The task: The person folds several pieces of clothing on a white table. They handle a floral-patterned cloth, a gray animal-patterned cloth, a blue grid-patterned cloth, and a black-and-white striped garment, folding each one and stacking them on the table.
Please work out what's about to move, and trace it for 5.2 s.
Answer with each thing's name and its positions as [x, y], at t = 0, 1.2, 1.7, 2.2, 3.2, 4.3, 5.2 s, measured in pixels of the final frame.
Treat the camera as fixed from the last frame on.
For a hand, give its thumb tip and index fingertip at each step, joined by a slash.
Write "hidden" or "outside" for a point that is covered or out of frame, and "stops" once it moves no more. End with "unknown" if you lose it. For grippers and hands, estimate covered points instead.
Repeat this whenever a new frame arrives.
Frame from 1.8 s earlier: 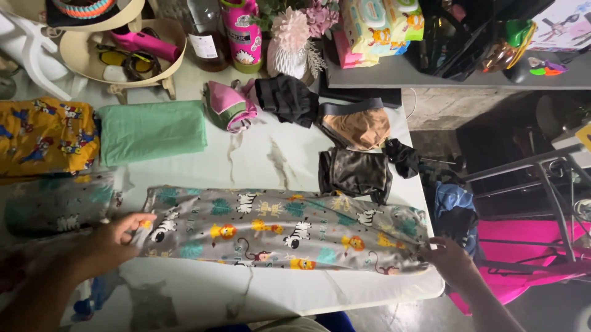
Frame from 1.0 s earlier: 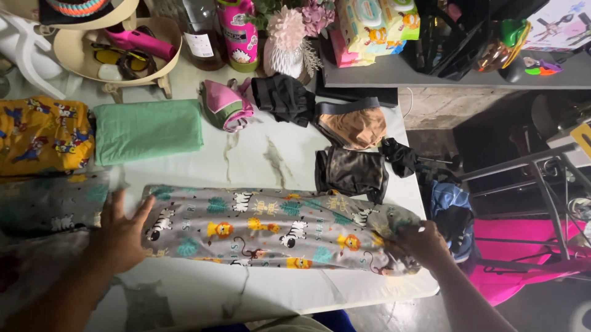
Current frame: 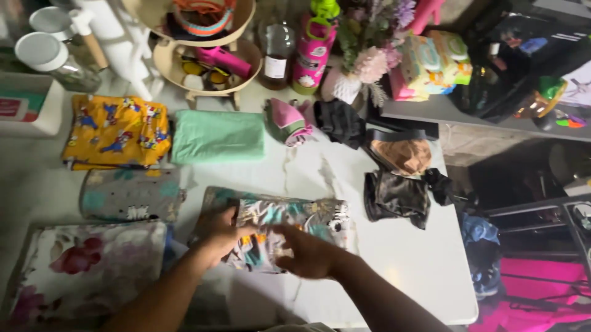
gray animal-print pants: [282, 232] [259, 223] [263, 230] [245, 226] [235, 218] [222, 212] [194, 205]
gray animal-print folded garment: [131, 195] [131, 195] [131, 195] [131, 195] [131, 195] [179, 158] [188, 174]
left hand: [261, 228]/[255, 215] [238, 220]/[232, 191] [219, 217]/[207, 187] [220, 197]/[210, 198] [225, 212]/[224, 194] [190, 161]/[193, 139] [185, 170]/[190, 160]
right hand: [276, 261]/[267, 227] [276, 233]/[291, 203] [309, 237]/[336, 236] [277, 223]/[292, 201] [255, 228]/[281, 205] [266, 156]/[254, 168] [221, 189]/[231, 189]

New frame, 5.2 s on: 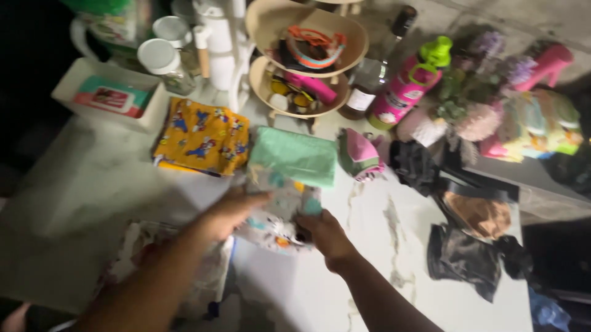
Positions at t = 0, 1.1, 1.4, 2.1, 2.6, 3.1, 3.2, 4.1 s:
gray animal-print pants: [277, 232] [247, 200] [269, 211] hidden hidden hidden hidden hidden
gray animal-print folded garment: [282, 203] [210, 188] [237, 198] hidden hidden hidden hidden hidden
black sock with white markings: hidden hidden hidden outside outside outside outside [555, 306]
left hand: [274, 195]/[275, 183] [235, 209]/[216, 181] [342, 206]/[334, 182] [548, 318]/[545, 311] [545, 327]/[549, 323] outside outside [569, 298]/[548, 293]
right hand: [298, 218]/[308, 219] [327, 213]/[337, 194] [408, 225]/[418, 209] outside/[546, 326] outside outside outside outside

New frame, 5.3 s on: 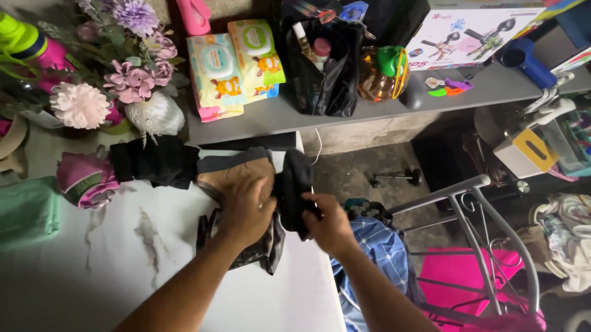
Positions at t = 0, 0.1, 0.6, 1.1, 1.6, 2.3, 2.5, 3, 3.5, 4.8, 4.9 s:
blue grid-patterned cloth: [374, 260] [374, 260] [374, 260] [374, 260] [368, 273] [438, 276] outside [162, 310] outside outside outside
left hand: [277, 194]/[269, 175] [266, 213]/[271, 185] [254, 205]/[255, 178] [346, 235]/[357, 217] [350, 260]/[363, 256] [380, 269]/[375, 255] [293, 328]/[293, 313] [4, 294]/[15, 287] outside outside outside
right hand: [306, 215]/[306, 196] [304, 228]/[299, 206] [304, 213]/[294, 184] [372, 241]/[369, 227] [378, 301]/[382, 302] [506, 243]/[503, 216] [522, 237]/[535, 228] [303, 270]/[289, 269] outside outside/[223, 326] [222, 316]/[215, 310]

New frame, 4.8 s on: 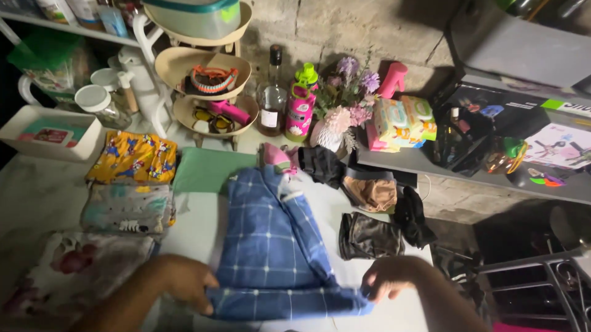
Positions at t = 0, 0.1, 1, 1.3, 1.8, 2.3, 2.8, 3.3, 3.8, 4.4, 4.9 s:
blue grid-patterned cloth: [275, 251] [277, 257] [261, 248] [276, 167] [278, 209] [279, 247] [274, 262] [274, 260] [274, 257] [277, 250] [276, 241]
left hand: [209, 313]/[212, 296] [222, 301]/[228, 283] [234, 220]/[230, 209] [211, 163]/[216, 125] [212, 246]/[193, 252] [210, 289]/[208, 287] [239, 247]/[226, 225] [218, 225]/[215, 223] [214, 233]/[215, 232] [224, 201]/[220, 200] [270, 236]/[271, 222]
right hand: [376, 300]/[363, 295] [357, 290]/[347, 285] [336, 229]/[322, 231] [368, 177]/[371, 153] [357, 269]/[350, 264] [354, 312]/[346, 313] [356, 270]/[359, 271] [331, 257]/[333, 249] [338, 251]/[335, 239] [333, 213]/[342, 215] [271, 235]/[273, 223]

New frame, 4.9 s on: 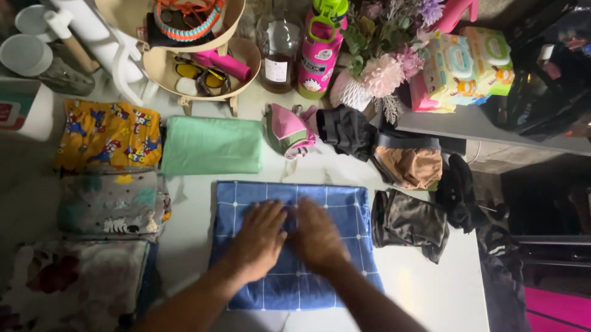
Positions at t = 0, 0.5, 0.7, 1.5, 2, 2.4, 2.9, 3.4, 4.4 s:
blue grid-patterned cloth: [294, 245] [291, 247] [291, 247] [273, 245] [242, 252] [242, 243] [240, 243] [243, 237] [256, 252]
left hand: [284, 232]/[285, 214] [258, 235]/[247, 205] [250, 227]/[229, 199] [218, 220]/[216, 223] [212, 220]/[201, 228] [230, 198]/[232, 197] [216, 203]/[204, 168] [243, 309]/[244, 258] [236, 267]/[216, 283]
right hand: [285, 229]/[286, 212] [324, 244]/[340, 212] [326, 239]/[342, 209] [319, 241]/[332, 221] [225, 239]/[235, 221] [242, 287]/[248, 263] outside/[197, 299] [256, 306]/[261, 276] [298, 254]/[305, 264]

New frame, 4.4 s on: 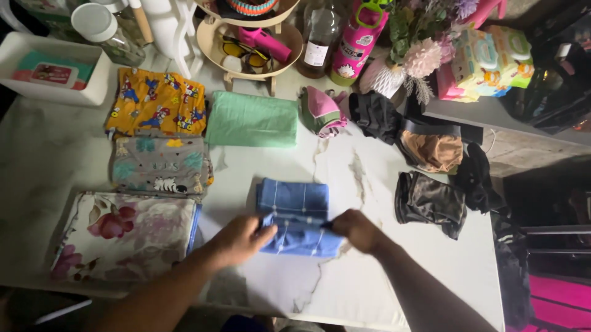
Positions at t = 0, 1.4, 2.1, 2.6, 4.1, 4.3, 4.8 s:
blue grid-patterned cloth: [295, 219] [287, 208] [143, 241] [132, 233] hidden hidden hidden
left hand: [281, 229]/[260, 244] [265, 181]/[253, 188] [117, 232]/[117, 209] [134, 226]/[98, 206] [503, 249]/[501, 247] [504, 261]/[506, 263] [515, 259]/[507, 262]
right hand: [332, 226]/[337, 235] [310, 208]/[324, 211] [171, 264]/[167, 212] [158, 266]/[173, 204] [498, 280]/[498, 275] [489, 293]/[490, 285] [485, 278]/[517, 277]

